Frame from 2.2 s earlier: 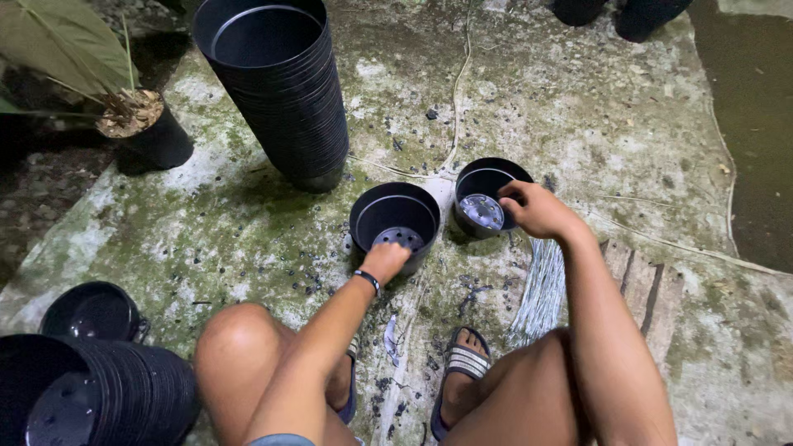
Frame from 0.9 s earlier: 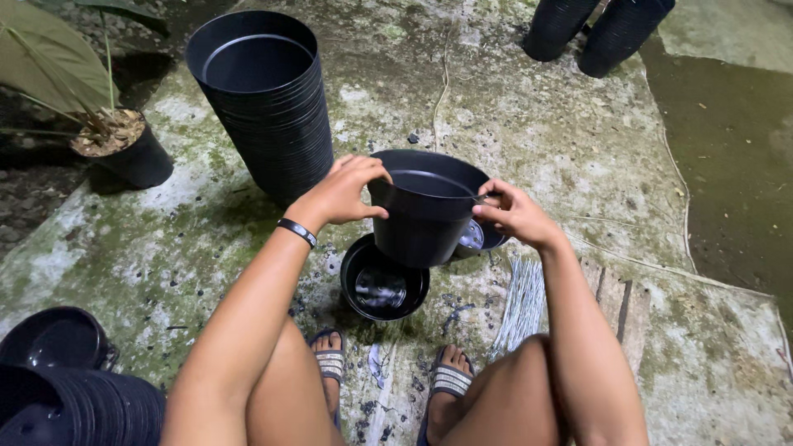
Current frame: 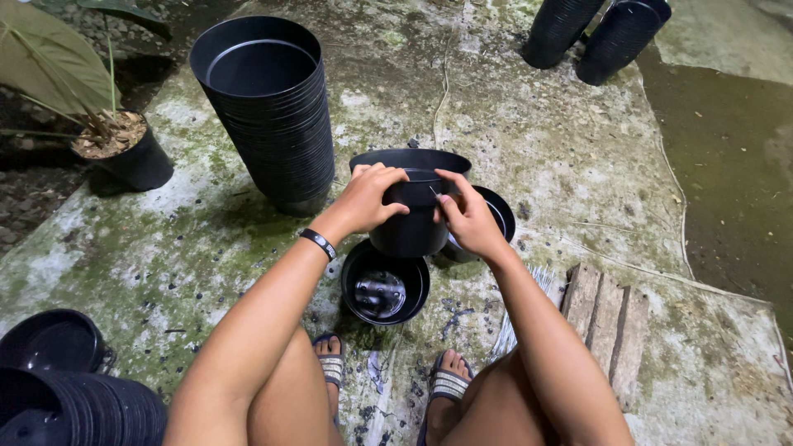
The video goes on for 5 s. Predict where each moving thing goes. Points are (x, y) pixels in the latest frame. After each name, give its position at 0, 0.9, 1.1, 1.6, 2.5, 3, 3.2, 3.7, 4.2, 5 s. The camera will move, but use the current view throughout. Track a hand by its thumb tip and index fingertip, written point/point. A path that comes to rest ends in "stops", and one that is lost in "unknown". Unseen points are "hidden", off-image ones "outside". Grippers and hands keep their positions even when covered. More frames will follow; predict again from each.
black plastic plant pot: (410, 202) (410, 153) (416, 161) (400, 115) (396, 96) (389, 110) (394, 114) (391, 138) (361, 149) (416, 199)
left hand: (406, 213)/(404, 183) (410, 202)/(413, 185) (411, 197)/(412, 185) (405, 182)/(414, 180) (411, 177)/(417, 177) (402, 173)/(407, 167) (402, 176)/(404, 171) (404, 185)/(404, 177) (386, 182)/(385, 176) (415, 227)/(410, 190)
right hand: (441, 199)/(435, 173) (430, 201)/(434, 183) (422, 197)/(429, 182) (420, 186)/(428, 169) (424, 176)/(431, 166) (415, 174)/(415, 179) (417, 177)/(409, 192) (417, 180)/(412, 202) (440, 183)/(433, 195) (460, 197)/(467, 192)

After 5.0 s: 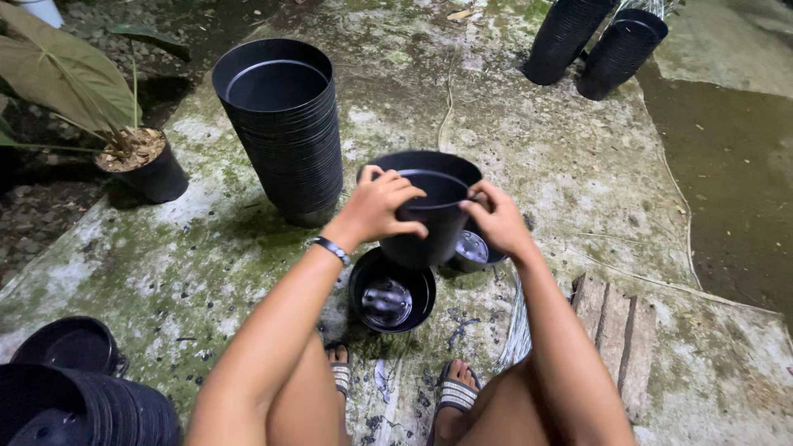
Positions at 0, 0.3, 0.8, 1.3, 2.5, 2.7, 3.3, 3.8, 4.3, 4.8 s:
black plastic plant pot: (423, 207) (457, 228) (419, 171) (423, 173) (412, 196) (412, 196) (411, 193) (409, 190) (408, 191) (405, 183)
small metal piercing tool: hidden (538, 196) hidden hidden (435, 200) stops
left hand: (422, 233)/(417, 199) (385, 238)/(392, 220) (420, 215)/(430, 213) (422, 211)/(425, 199) (410, 208)/(415, 190) unknown
right hand: (465, 205)/(471, 201) (520, 200)/(522, 206) (483, 206)/(492, 182) (444, 205)/(449, 195) (437, 207)/(436, 178) stops

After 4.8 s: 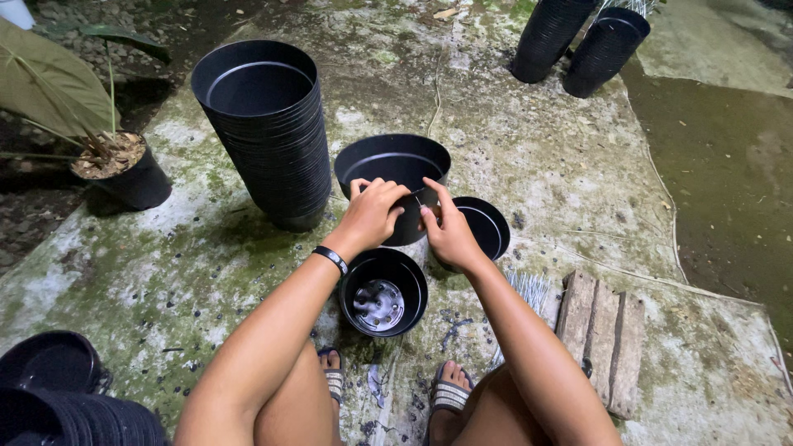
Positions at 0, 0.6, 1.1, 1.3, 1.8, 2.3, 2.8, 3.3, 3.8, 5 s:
black plastic plant pot: (393, 186) (400, 158) (395, 165) (395, 158) (391, 213) (375, 216) (407, 213) (415, 217) (423, 208) (431, 119)
small metal piercing tool: (419, 203) hidden hidden hidden hidden hidden hidden (442, 207) hidden hidden
left hand: (400, 211)/(406, 196) (410, 206)/(419, 199) (403, 207)/(410, 196) (399, 205)/(413, 193) (410, 212)/(407, 202) (389, 188)/(383, 185) (399, 204)/(395, 193) (419, 218)/(416, 206) (395, 232)/(391, 203) (414, 193)/(416, 195)
right hand: (422, 211)/(425, 179) (427, 197)/(433, 188) (422, 202)/(420, 206) (422, 205)/(425, 199) (421, 208)/(423, 213) (425, 237)/(426, 224) (439, 215)/(446, 199) (433, 217)/(432, 199) (464, 212)/(463, 210) (453, 187)/(461, 183)

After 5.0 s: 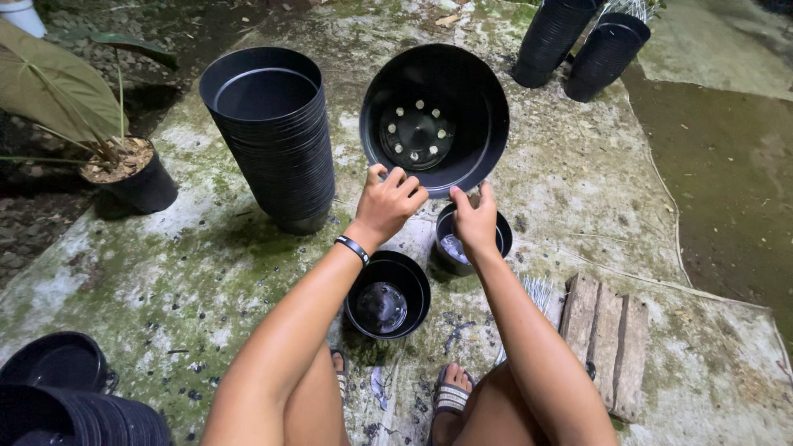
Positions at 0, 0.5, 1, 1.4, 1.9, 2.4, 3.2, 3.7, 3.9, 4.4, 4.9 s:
black plastic plant pot: (432, 121) (406, 112) (395, 118) (407, 115) (410, 105) (401, 107) (410, 113) stops
left hand: (416, 194)/(417, 196) (400, 183)/(404, 186) (398, 184)/(400, 185) (401, 190)/(404, 190) (387, 178)/(393, 180) (381, 175)/(391, 177) (394, 180)/(403, 179) stops
right hand: (454, 188)/(462, 185) (463, 198)/(461, 182) (414, 205)/(428, 172) (410, 201)/(420, 181) (411, 201)/(429, 172) (423, 201)/(436, 174) (417, 196)/(429, 173) stops

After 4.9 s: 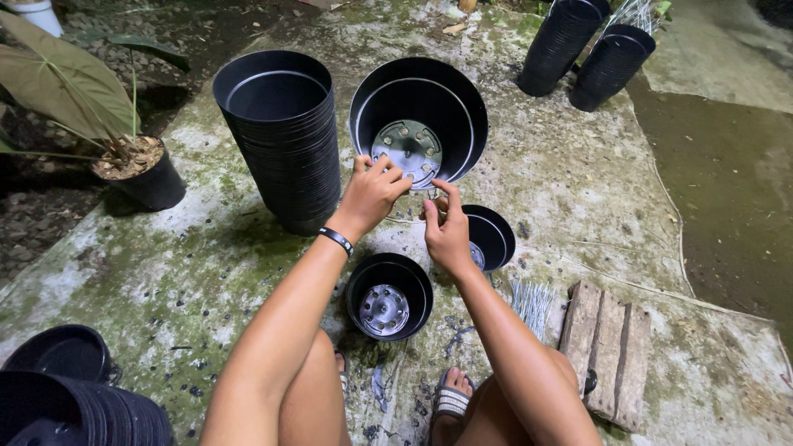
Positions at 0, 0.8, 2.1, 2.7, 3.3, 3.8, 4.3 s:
black plastic plant pot: (418, 125) (416, 128) (402, 187) (402, 186) (402, 183) (403, 162) (411, 146)
left hand: (398, 185)/(407, 186) (401, 187)/(408, 187) (402, 214)/(400, 196) (400, 214)/(399, 195) (401, 213)/(400, 196) (402, 210)/(406, 198) (397, 200)/(409, 197)

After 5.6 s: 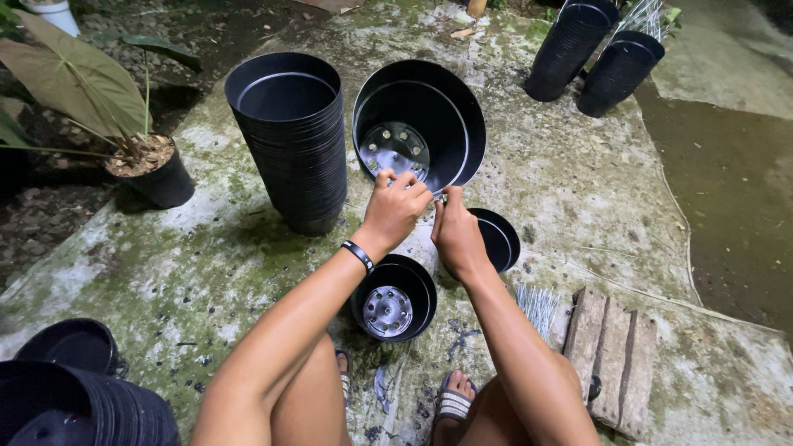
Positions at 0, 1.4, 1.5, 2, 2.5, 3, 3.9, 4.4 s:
black plastic plant pot: (418, 129) (417, 136) (427, 142) (479, 179) (484, 191) (489, 242) stops
black plastic plant pot: (394, 299) (394, 299) (394, 299) (394, 299) (394, 299) (394, 299) (403, 286) (422, 249)
left hand: (417, 200)/(423, 203) (419, 198)/(429, 193) (422, 203)/(433, 197) (466, 223)/(486, 213) (486, 227)/(494, 223) (475, 324)/(481, 321) (391, 303)/(398, 295) (401, 251)/(413, 235)
right hand: (437, 203)/(447, 192) (440, 205)/(454, 201) (441, 209)/(450, 203) (494, 232)/(499, 224) (523, 264)/(525, 246) (539, 254)/(542, 246) (493, 253)/(493, 251) (464, 228)/(453, 216)

